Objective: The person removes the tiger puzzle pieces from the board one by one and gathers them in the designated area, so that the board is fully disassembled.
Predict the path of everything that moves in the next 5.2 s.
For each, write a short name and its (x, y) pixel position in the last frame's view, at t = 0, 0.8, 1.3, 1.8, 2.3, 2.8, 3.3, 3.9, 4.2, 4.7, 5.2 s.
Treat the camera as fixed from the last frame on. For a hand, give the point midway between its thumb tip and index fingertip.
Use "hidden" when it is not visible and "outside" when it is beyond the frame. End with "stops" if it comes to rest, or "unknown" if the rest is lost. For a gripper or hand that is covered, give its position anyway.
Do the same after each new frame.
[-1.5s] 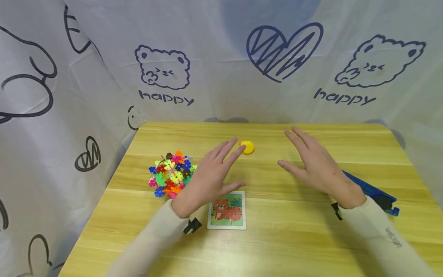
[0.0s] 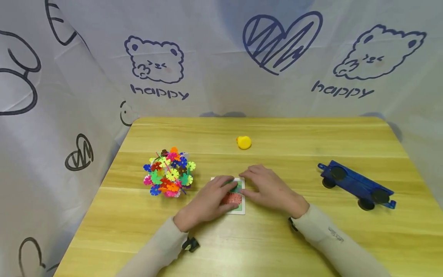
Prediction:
green and teal corner puzzle piece: (238, 186) (236, 183) (236, 183) (235, 182) (236, 183) (235, 181) (236, 181) (235, 181) (242, 179) (253, 179) (253, 179)
left hand: (236, 191) (232, 193) (231, 194) (230, 197) stops
right hand: (238, 181) (233, 184) (234, 184) (233, 184) (235, 185) (235, 185) (234, 184) (233, 182) (240, 179) (252, 177) (252, 177)

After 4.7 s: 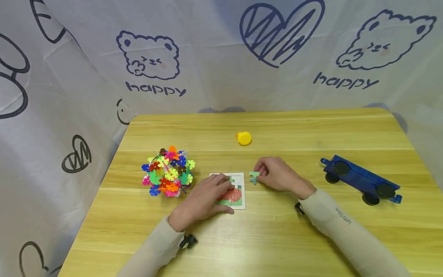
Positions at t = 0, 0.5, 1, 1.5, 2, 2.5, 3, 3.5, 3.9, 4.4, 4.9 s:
red and teal edge puzzle piece: (237, 191) (237, 191) (237, 191) (237, 191) (236, 190) (236, 190) (236, 191) (250, 179) (262, 174) (268, 176) (267, 176)
right hand: (253, 174) (253, 173) (252, 175) (238, 186) (236, 190) (237, 189) (237, 187) (253, 175) (263, 169) (270, 170) (266, 174)

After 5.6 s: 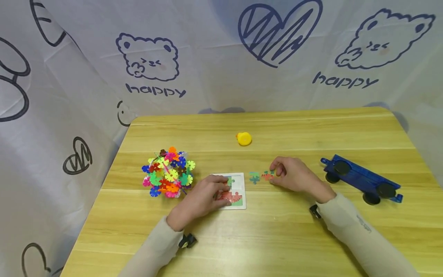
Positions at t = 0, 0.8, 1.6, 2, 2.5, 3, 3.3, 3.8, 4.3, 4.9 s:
red and green corner puzzle piece: (237, 200) (237, 200) (237, 198) (237, 200) (263, 179) (283, 173) stops
right hand: (266, 175) (239, 197) (235, 195) (236, 189) (261, 172) (279, 165) (281, 166) (278, 171) (279, 173) (242, 179)

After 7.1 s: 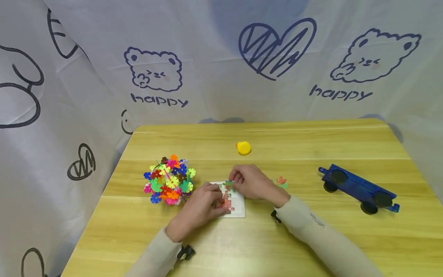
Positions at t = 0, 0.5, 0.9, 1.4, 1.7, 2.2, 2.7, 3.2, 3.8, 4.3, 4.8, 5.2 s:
mostly green edge puzzle piece: (228, 183) (254, 188) (257, 199) stops
red tiger-body puzzle piece: (226, 198) (226, 198) (226, 198) (226, 198) (226, 198) (226, 198) (226, 198) (226, 197) (229, 192) (252, 188) (270, 191) (279, 193)
right hand: (230, 182) (255, 186) (256, 195) (256, 195) (254, 198) (249, 195) (230, 193) (226, 193) (228, 183) (249, 179) (267, 182) (275, 186)

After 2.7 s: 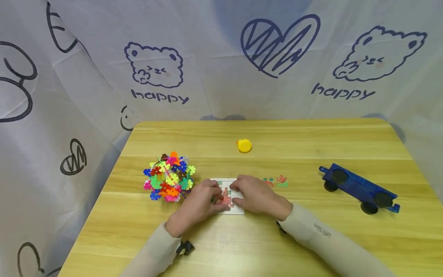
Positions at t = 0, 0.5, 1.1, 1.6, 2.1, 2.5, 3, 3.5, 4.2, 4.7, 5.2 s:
red tiger-body puzzle piece: (226, 195) (226, 195) (229, 190) (252, 186) (270, 190) (280, 192) (276, 198) (274, 198) (273, 198) hidden hidden
right hand: (230, 191) (225, 191) (228, 182) (250, 178) (267, 180) (276, 185) (272, 191) (270, 196) (266, 198) (250, 195) (232, 201)

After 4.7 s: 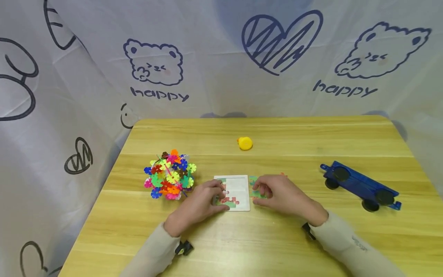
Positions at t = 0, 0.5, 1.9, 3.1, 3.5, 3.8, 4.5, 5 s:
red and green edge puzzle piece: (230, 203) (230, 203) (254, 188) (289, 194) (288, 194) (288, 195) (293, 193) (295, 193)
right hand: (251, 194) (233, 200) (255, 185) (288, 188) (288, 187) (286, 190) (263, 180) (234, 181)

